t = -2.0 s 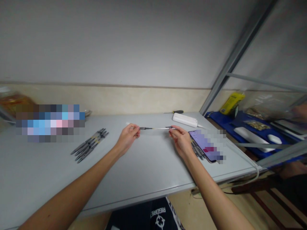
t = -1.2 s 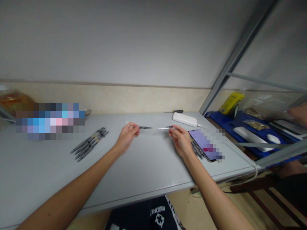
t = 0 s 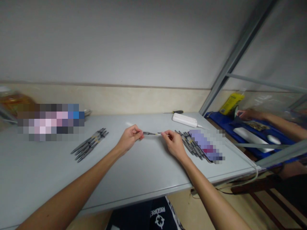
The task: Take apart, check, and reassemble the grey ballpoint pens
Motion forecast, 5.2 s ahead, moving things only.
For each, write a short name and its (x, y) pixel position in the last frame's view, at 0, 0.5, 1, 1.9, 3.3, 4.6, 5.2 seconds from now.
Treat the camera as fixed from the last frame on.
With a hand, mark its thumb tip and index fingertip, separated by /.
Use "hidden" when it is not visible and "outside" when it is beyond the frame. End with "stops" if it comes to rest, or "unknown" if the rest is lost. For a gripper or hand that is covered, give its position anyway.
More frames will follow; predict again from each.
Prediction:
grey ballpoint pen: (153, 134) (154, 135) (153, 134) (153, 134) (152, 135) (161, 132) (173, 132)
left hand: (145, 133)/(139, 134) (146, 134)/(140, 133) (146, 134)/(139, 133) (143, 132)/(139, 133) (143, 130)/(137, 135) (152, 142)/(154, 138) (146, 138)/(147, 138)
right hand: (162, 133)/(163, 139) (163, 131)/(162, 143) (163, 132)/(163, 142) (163, 132)/(163, 143) (159, 138)/(158, 136) (171, 125)/(170, 129) (178, 112)/(179, 124)

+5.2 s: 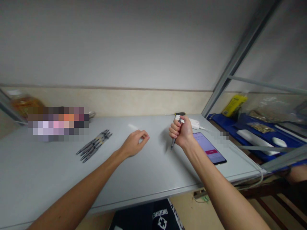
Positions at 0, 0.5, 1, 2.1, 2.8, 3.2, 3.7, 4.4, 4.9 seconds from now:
grey ballpoint pen: (176, 134) (175, 134) (175, 135) (174, 134) (173, 139) (180, 142) (182, 143) (184, 144) (184, 144)
left hand: (149, 139)/(150, 139) (147, 138)/(148, 141) (147, 138)/(147, 141) (147, 138)/(147, 141) (147, 138)/(147, 142) (147, 139)/(147, 142) (147, 139)/(147, 143) (144, 137)/(145, 138) (136, 134)/(131, 133)
right hand: (180, 114)/(182, 126) (179, 113)/(182, 127) (177, 115)/(181, 128) (175, 114)/(174, 127) (169, 136)/(170, 136) (176, 136)/(178, 137) (179, 135)/(183, 131) (159, 148)/(160, 142) (155, 149)/(155, 145)

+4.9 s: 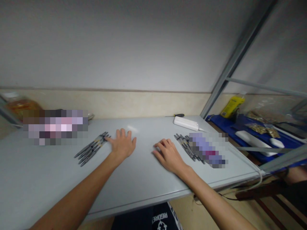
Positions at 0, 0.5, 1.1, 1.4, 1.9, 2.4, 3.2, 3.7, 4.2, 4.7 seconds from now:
grey ballpoint pen: (96, 151) (109, 142) (127, 137) (146, 146) (156, 144) (156, 146) (152, 146) (156, 140) (153, 137) (155, 138)
left hand: (135, 137)/(130, 135) (133, 138)/(137, 134) (134, 135)/(134, 136) (154, 147)/(153, 148) (147, 142)/(149, 142) (151, 146)/(152, 146) (146, 147)/(146, 149) (152, 141)/(152, 143) (148, 136)/(148, 136) (147, 136)/(145, 136)
right hand: (154, 152)/(154, 148) (155, 151)/(155, 148) (156, 150)/(155, 146) (156, 150)/(155, 142) (158, 147)/(162, 152) (156, 152)/(161, 155) (157, 146)/(157, 148) (161, 139)/(162, 141) (156, 140)/(158, 139) (159, 140)/(160, 139)

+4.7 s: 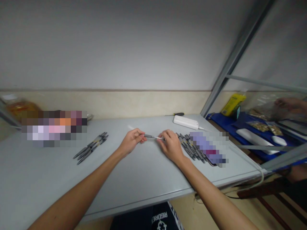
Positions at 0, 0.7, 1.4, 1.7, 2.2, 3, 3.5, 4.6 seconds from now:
right hand: (158, 139)/(159, 138) (159, 139)/(160, 138) (163, 136)/(163, 136) (166, 135)/(164, 134) (161, 138)/(160, 137) (161, 137)/(161, 139) (161, 136)/(162, 144) (158, 140)/(160, 138)

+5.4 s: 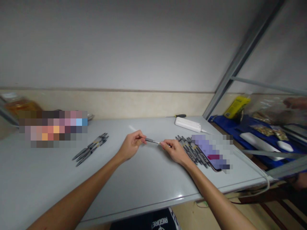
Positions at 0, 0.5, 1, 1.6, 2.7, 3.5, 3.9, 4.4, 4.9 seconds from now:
grey ballpoint pen: (156, 142) (157, 141) (163, 143) (163, 141) (168, 138) (173, 135) (172, 136) (172, 137) (162, 145)
left hand: (146, 139)/(145, 140) (147, 139)/(147, 140) (158, 149)/(156, 154) (157, 149)/(152, 157) (158, 152)/(156, 140) (144, 137)/(145, 140) stops
right hand: (160, 143)/(165, 152) (163, 140)/(165, 149) (172, 123)/(173, 137) (164, 123)/(169, 137) (183, 119)/(175, 133) (181, 115)/(182, 127) (180, 116)/(182, 127) (178, 117)/(179, 128) (159, 130)/(156, 131)

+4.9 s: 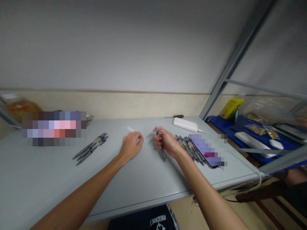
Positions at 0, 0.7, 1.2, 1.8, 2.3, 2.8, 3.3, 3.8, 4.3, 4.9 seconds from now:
grey ballpoint pen: (160, 144) (173, 143) (178, 145) hidden hidden hidden hidden hidden hidden hidden
grey ballpoint pen: (93, 150) (93, 150) (93, 150) (93, 150) (93, 150) (96, 153) (103, 149) (139, 148) (151, 141) (155, 145)
left hand: (142, 138)/(142, 140) (144, 139)/(143, 142) (144, 140)/(144, 142) (136, 136)/(131, 133) (131, 136)/(127, 133) (126, 137)/(125, 133) (120, 138)/(127, 134) (149, 147)/(156, 145) (145, 142)/(146, 140) (152, 148)/(155, 145)
right hand: (157, 129)/(154, 131) (168, 138)/(169, 138) (175, 138)/(178, 132) (163, 142)/(163, 137) (162, 144)/(161, 141) (163, 144)/(161, 142) (163, 144)/(161, 143) (155, 150)/(153, 145) (162, 140)/(161, 145) (157, 146)/(159, 151)

